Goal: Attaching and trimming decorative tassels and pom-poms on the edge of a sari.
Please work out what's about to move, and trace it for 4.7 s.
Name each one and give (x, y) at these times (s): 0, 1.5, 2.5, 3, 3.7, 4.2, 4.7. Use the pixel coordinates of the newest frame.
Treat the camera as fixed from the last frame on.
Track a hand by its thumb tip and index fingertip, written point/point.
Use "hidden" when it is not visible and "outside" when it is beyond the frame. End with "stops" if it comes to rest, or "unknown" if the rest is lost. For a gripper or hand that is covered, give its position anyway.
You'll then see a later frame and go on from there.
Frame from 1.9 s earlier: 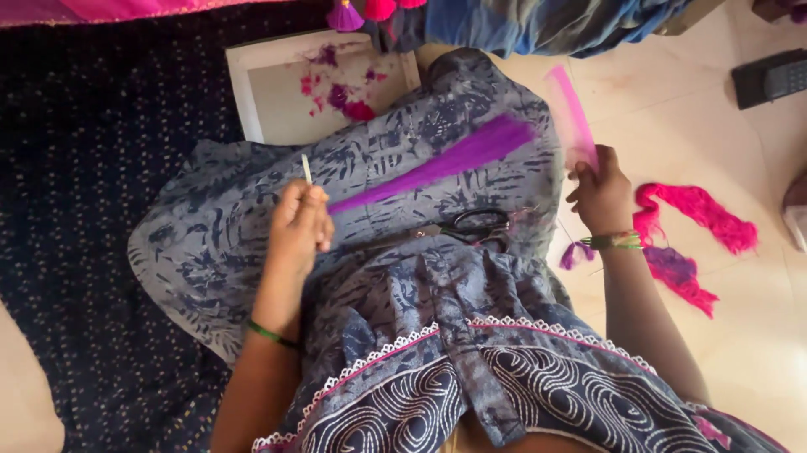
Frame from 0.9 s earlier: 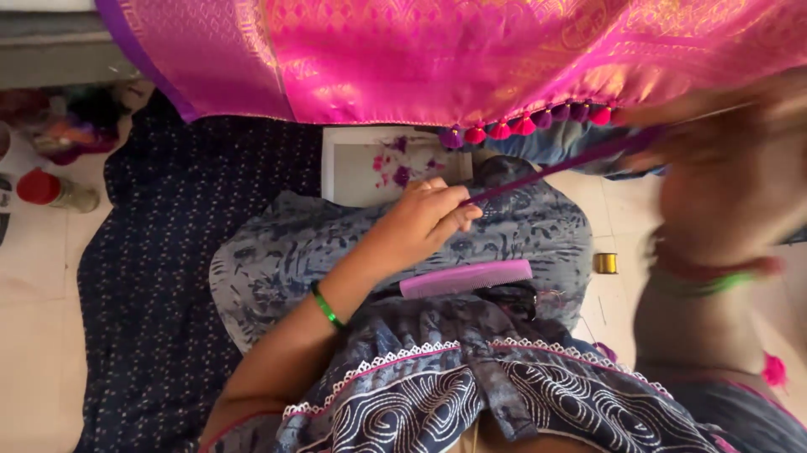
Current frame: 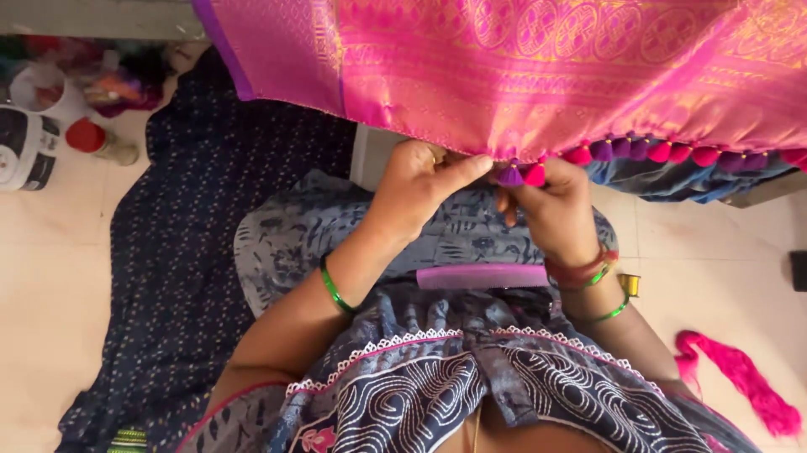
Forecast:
purple silk thread bundle: hidden (483, 171) (542, 80) (607, 183) (441, 188) (466, 133) (459, 149)
pink and gold sari: (492, 76) (505, 48) (483, 64) (491, 72) (483, 48) (495, 51) (493, 68)
left hand: (482, 163)/(492, 159) (483, 145)/(494, 151) (468, 123)/(489, 127) (471, 157)/(477, 141) (458, 119)/(467, 126) (458, 107)/(460, 111) (484, 101)/(489, 107)
right hand: (508, 179)/(500, 181) (506, 145)/(513, 140) unknown

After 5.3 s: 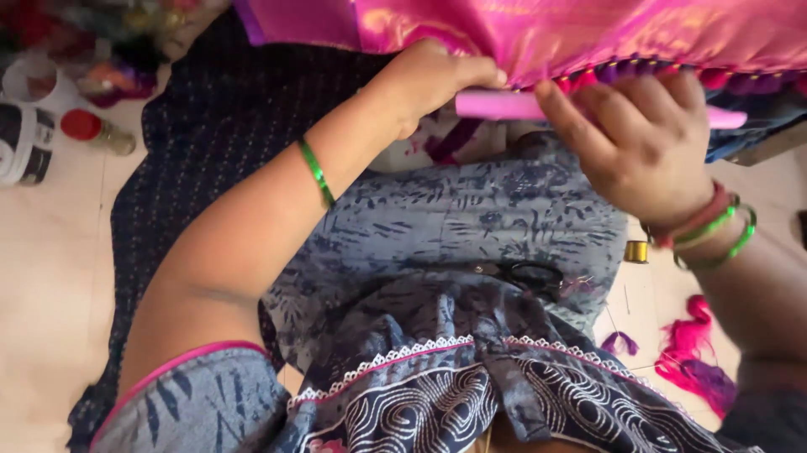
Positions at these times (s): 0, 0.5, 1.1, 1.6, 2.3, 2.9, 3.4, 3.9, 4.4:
pink plastic comb: (599, 111) (568, 129) (448, 255) stops
purple silk thread bundle: (460, 132) (471, 109) (478, 102) (451, 147) (431, 146) (451, 144) hidden hidden hidden
pink and gold sari: (517, 35) (520, 12) outside outside outside outside (459, 14) (460, 14) (458, 22)
gold thread strand: hidden hidden hidden hidden outside (544, 86) (451, 157) (475, 152) (471, 156)
left hand: (497, 74)/(493, 88) (483, 72)/(488, 86) (473, 122)/(483, 124) (467, 105)/(475, 121) (450, 116)/(455, 109) (460, 109)/(468, 116) (439, 96)/(451, 101) (439, 89)/(453, 89) (445, 97)/(458, 106)
right hand: (565, 125)/(531, 95) (535, 139)/(511, 119) (509, 81)/(482, 80) (477, 119)/(454, 139) outside (482, 167)/(475, 164) (659, 148)/(640, 142) (531, 185)/(532, 181) (677, 157)/(652, 150)

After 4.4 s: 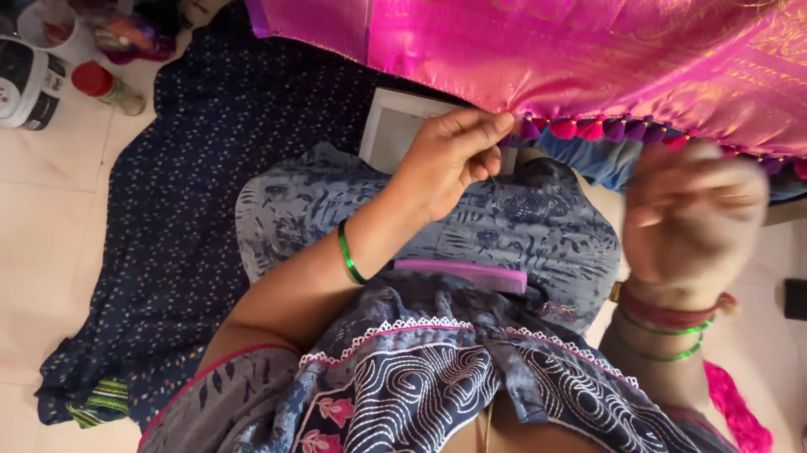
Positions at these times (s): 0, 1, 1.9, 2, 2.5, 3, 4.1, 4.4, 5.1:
purple silk thread bundle: hidden hidden hidden hidden hidden (497, 134) (490, 150) (475, 142) (468, 142)
pink and gold sari: (523, 57) (528, 51) (542, 17) (542, 7) (568, 3) (531, 43) (535, 48) (539, 45) (531, 34)
left hand: (499, 119)/(507, 130) (500, 117)/(509, 130) (508, 138)/(507, 136) (504, 137)/(504, 140) (491, 125)/(491, 108) (485, 136)/(491, 127) (491, 141)/(496, 129) stops
right hand: (712, 201)/(690, 192) (534, 212)/(541, 165) (530, 131)/(521, 114) (522, 129)/(507, 112) (495, 95)/(501, 88) (524, 135)/(521, 122) (545, 139)/(540, 129) (555, 153)/(529, 141) (512, 121)/(515, 119)

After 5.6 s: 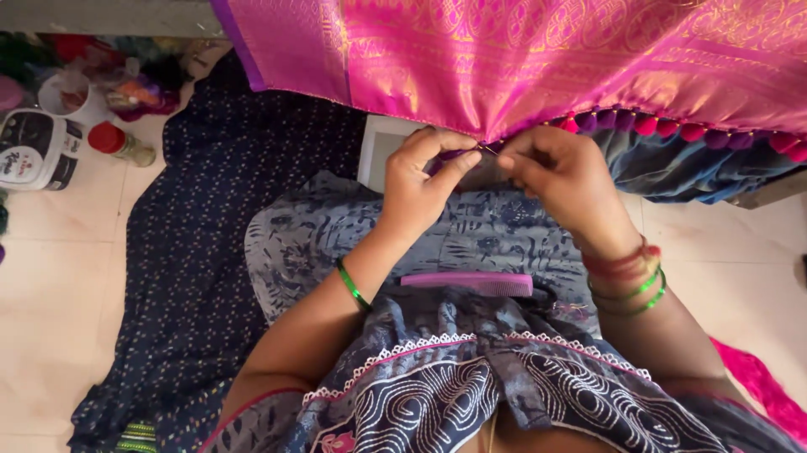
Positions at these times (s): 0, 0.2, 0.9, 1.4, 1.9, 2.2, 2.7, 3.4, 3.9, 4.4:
purple silk thread bundle: (444, 161) (446, 159) (463, 168) stops
gold thread strand: (487, 150) (491, 149) (478, 145) (466, 140) (473, 143) hidden hidden hidden hidden (486, 156)
left hand: (475, 155)/(469, 143) (471, 153)/(466, 142) (463, 137)/(459, 143) (448, 141)/(445, 147) (460, 143)/(453, 135) (482, 156)/(475, 154) (484, 161)/(481, 152) (461, 149)/(463, 146) (469, 154)/(466, 153) (477, 163)/(474, 157)
right hand: (503, 163)/(502, 163) (540, 152)/(536, 141) (493, 143)/(489, 145) (489, 145)/(485, 146) (489, 147)/(489, 148) (493, 146)/(494, 143) (509, 150)/(502, 139) (489, 146)/(490, 115) (485, 158)/(471, 141) (495, 163)/(496, 144)

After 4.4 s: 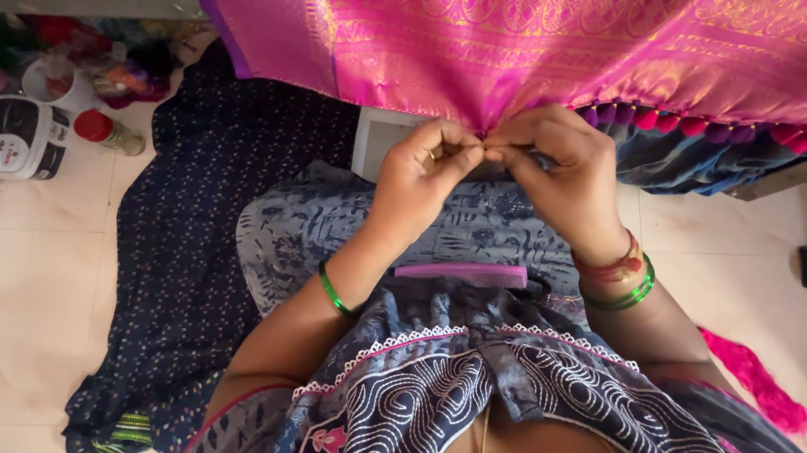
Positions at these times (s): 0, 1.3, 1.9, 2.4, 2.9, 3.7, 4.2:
gold thread strand: (485, 148) (475, 141) hidden hidden (489, 150) (477, 137) (459, 113)
left hand: (476, 155)/(473, 150) (462, 134)/(452, 132) (480, 148)/(478, 143) (466, 140)/(465, 141) (479, 149)/(474, 144) (465, 151)/(460, 148) (454, 120)/(452, 110)
right hand: (495, 156)/(496, 136) (508, 148)/(490, 133) (505, 160)/(500, 146) (490, 136)/(485, 122) (500, 153)/(495, 133) (498, 151)/(503, 148) (534, 319)/(515, 300)

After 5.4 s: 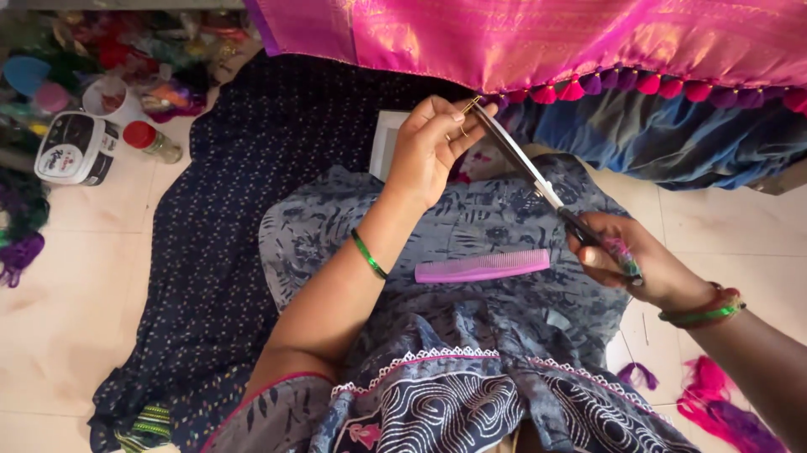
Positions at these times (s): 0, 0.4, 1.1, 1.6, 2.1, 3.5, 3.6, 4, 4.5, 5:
purple silk thread bundle: (459, 170) (459, 170) (484, 130) (487, 138) (436, 190) (618, 169) (641, 166) (794, 155) (580, 145) (575, 141)
black-handled scissors: (547, 193) (567, 188) (588, 117) (569, 115) (562, 227) (631, 266) stops
pink and gold sari: (514, 40) (514, 40) (514, 40) (514, 40) (514, 40) (514, 40) (514, 40) (514, 40) (541, 50) (542, 67)
left hand: (454, 115)/(452, 120) (457, 92)/(454, 82) (484, 102)/(497, 103) (489, 107)/(500, 106) (424, 184)/(434, 195) (526, 173)/(527, 150) (569, 205)/(566, 143) (509, 206)/(489, 199) (529, 116)/(533, 117) (539, 125)/(545, 129)
right hand: (586, 258)/(576, 256) (596, 254)/(599, 242) (608, 190)/(652, 159) (585, 192)/(630, 150) (611, 260)/(603, 240) (583, 156)/(588, 149) (560, 171)/(566, 160) (725, 126)/(717, 127) (546, 150)/(542, 150) (551, 144)/(544, 140)

